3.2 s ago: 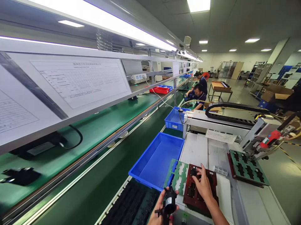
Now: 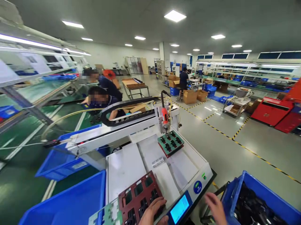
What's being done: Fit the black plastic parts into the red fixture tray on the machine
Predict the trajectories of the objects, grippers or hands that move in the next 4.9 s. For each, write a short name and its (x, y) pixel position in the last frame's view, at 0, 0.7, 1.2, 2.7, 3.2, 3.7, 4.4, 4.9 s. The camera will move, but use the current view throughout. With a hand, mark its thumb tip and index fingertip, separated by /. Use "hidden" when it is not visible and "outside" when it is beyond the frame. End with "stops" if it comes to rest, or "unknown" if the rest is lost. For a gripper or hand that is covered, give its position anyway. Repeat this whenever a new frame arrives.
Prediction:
black plastic part: hidden hidden hidden (149, 190) (143, 208) outside outside (123, 224)
white label strip roll: (166, 180) (166, 170) (164, 167) (160, 175) stops
small white sticker: hidden hidden hidden hidden hidden (145, 169) (140, 179) (138, 178)
right hand: (207, 201)/(206, 197) (172, 170)/(171, 169) (170, 165)/(169, 170) (154, 203)/(152, 186) (148, 190)/(155, 168) (142, 195)/(149, 172) (134, 217)/(143, 180) (128, 223)/(142, 181)

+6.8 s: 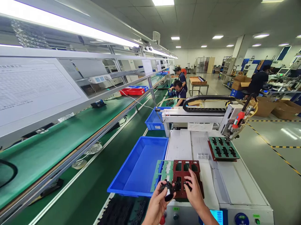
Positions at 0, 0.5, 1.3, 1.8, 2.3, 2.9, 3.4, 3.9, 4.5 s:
black plastic part: (168, 191) (178, 194) (179, 191) (179, 191) (179, 191) (180, 194) hidden hidden hidden
black plastic part: hidden hidden (170, 198) (169, 198) (169, 198) (170, 203) (175, 198) (179, 193) (183, 194)
small white sticker: (195, 162) (192, 160) (190, 173) (190, 172) (189, 173) hidden hidden (191, 168) (189, 192)
left hand: (167, 187)/(166, 184) (174, 203)/(183, 188) (180, 200)/(178, 182) (180, 199)/(178, 182) (178, 200)/(177, 181) (180, 206)/(178, 188) unknown
right hand: (187, 183)/(189, 170) (186, 177)/(193, 162) (184, 190)/(192, 175) (184, 189)/(192, 174) (184, 188)/(191, 174) (177, 198)/(186, 173) (177, 192)/(177, 174) (188, 177)/(192, 168) (192, 190)/(191, 195)

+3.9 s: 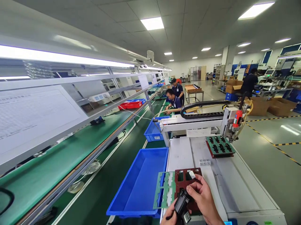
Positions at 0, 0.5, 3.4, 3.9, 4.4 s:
black plastic part: hidden hidden outside outside (188, 189)
small white sticker: (192, 174) (191, 200) hidden hidden hidden
right hand: (188, 185)/(193, 175) (194, 197)/(193, 203) unknown

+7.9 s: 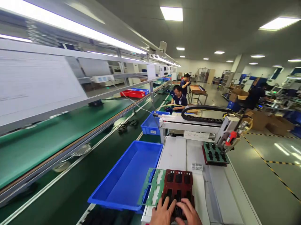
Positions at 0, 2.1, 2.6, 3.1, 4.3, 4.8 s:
green slotted fixture lid: (153, 186) hidden (172, 185) (177, 188) (203, 193) (203, 193)

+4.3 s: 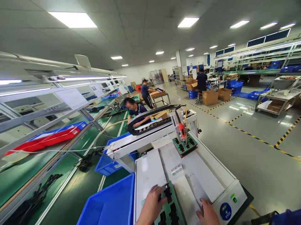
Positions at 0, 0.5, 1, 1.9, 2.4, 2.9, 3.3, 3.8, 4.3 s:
white label strip roll: (183, 191) (184, 188) (191, 182) (195, 184) (199, 186) (194, 185) (188, 181) (186, 174) (185, 174)
left hand: (162, 200)/(165, 189) (186, 185)/(185, 180) (186, 168)/(191, 178) (181, 174)/(179, 164) (187, 188)/(188, 174) (189, 174)/(191, 175) (183, 169)/(186, 175) (186, 178)/(182, 166) (184, 168)/(182, 170)
right hand: (201, 211)/(200, 200) (200, 212)/(198, 203) (193, 181)/(194, 168) (199, 182)/(198, 173) (202, 185)/(201, 177) (194, 176)/(195, 177) (186, 171)/(187, 167) (186, 169)/(187, 167) (189, 170)/(188, 167)

